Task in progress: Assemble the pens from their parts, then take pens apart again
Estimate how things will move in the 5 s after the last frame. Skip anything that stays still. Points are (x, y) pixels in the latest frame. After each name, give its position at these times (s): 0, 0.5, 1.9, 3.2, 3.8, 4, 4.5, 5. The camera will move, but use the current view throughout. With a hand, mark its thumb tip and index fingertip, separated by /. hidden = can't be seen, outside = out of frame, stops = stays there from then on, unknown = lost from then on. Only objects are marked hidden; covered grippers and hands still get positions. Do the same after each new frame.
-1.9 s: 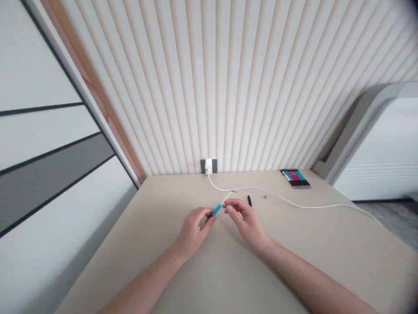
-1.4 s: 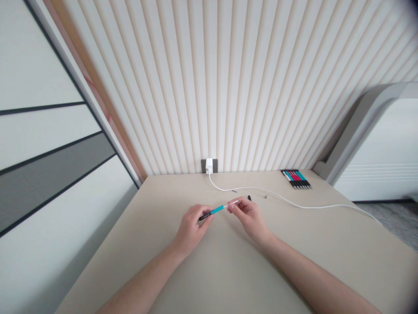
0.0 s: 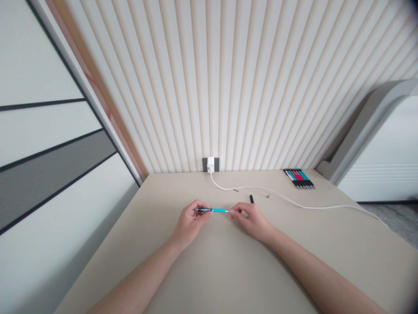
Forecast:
small pen spring: (236, 190) (236, 190) hidden (236, 204) (236, 203) (235, 203) (233, 209) (232, 209)
right hand: (230, 212)/(230, 218) (230, 211)/(230, 213) (241, 196)/(239, 199) (239, 204)/(235, 201) (240, 205)/(235, 202) (239, 205)/(235, 204) (236, 210)/(231, 208) (234, 213)/(229, 212)

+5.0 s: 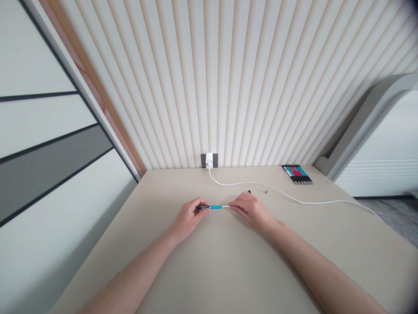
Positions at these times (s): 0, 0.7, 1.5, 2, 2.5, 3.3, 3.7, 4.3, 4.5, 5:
black pen grip section: (250, 192) (250, 192) (250, 194) (241, 190) (239, 193) (235, 193) (228, 203) (229, 204) stops
right hand: (233, 208)/(227, 207) (233, 208)/(227, 204) (250, 196)/(246, 192) (243, 189)/(244, 186) (240, 193)/(241, 189) (239, 196)/(241, 192) (232, 207)/(234, 202) (232, 209)/(233, 205) stops

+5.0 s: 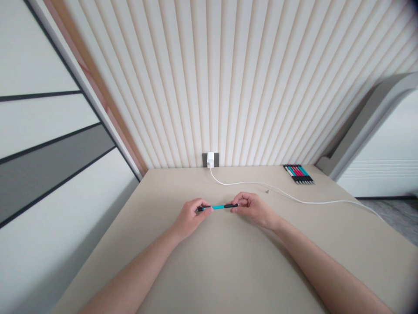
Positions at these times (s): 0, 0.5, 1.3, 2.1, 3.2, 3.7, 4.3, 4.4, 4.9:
right hand: (233, 210)/(235, 206) (233, 212)/(234, 207) (231, 213)/(234, 210) (232, 208)/(230, 216) (234, 208)/(232, 213) (233, 209)/(229, 206) (235, 204)/(236, 212) (235, 204)/(234, 209) (235, 207)/(236, 213)

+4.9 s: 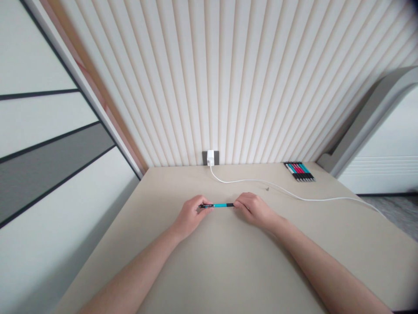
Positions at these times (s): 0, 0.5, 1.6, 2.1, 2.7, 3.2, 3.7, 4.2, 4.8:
right hand: (235, 204)/(236, 210) (235, 205)/(231, 204) (234, 207)/(232, 208) (233, 209)/(230, 202) (235, 203)/(234, 211) (235, 205)/(235, 211) (234, 209)/(230, 203) (235, 204)/(237, 215) (235, 207)/(237, 213)

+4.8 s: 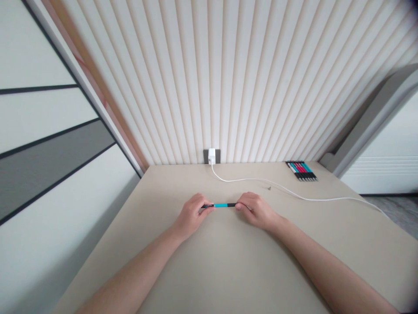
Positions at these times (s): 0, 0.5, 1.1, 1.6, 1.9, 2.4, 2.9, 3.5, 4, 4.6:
teal pen barrel with refill: (217, 206) (217, 205) (218, 200) (220, 201) (220, 201) (221, 198) (219, 198) (221, 201) (217, 196) (216, 196)
black pen grip section: (233, 205) (232, 203) (233, 198) (234, 202) (235, 202) (236, 198) (235, 196) (236, 201) (231, 196) (231, 195)
left hand: (214, 208)/(212, 209) (212, 207)/(212, 207) (211, 201)/(213, 198) (203, 196)/(216, 198) (203, 196)/(217, 199) (204, 197)/(210, 196) (210, 200)/(210, 200) (211, 202)/(211, 203) (208, 199)/(208, 197) (208, 198)/(208, 197)
right hand: (237, 206)/(239, 213) (237, 200)/(237, 212) (238, 200)/(236, 203) (238, 204)/(234, 207) (238, 205)/(234, 207) (239, 200)/(236, 203) (239, 200)/(235, 198) (241, 200)/(242, 210) (262, 182)/(261, 183) (264, 186)/(262, 190)

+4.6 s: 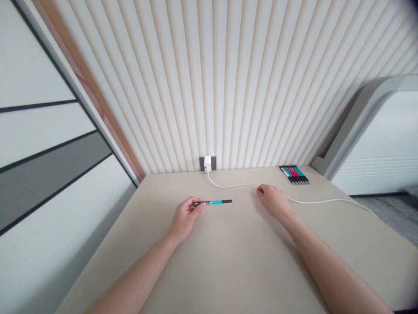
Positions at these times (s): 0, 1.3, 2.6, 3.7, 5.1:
black pen grip section: (227, 201) (228, 202) (229, 203) (229, 204) (231, 209)
silver pen tip cone: hidden (235, 201) (235, 203) (235, 204) (238, 209)
left hand: (205, 205)/(204, 203) (205, 206)/(205, 204) (204, 207)/(204, 204) (206, 209)/(207, 206) (208, 211)/(208, 211)
right hand: (259, 191)/(257, 195) (235, 200)/(234, 206) (236, 201)/(239, 215) (236, 203)/(239, 217) (237, 207)/(238, 217)

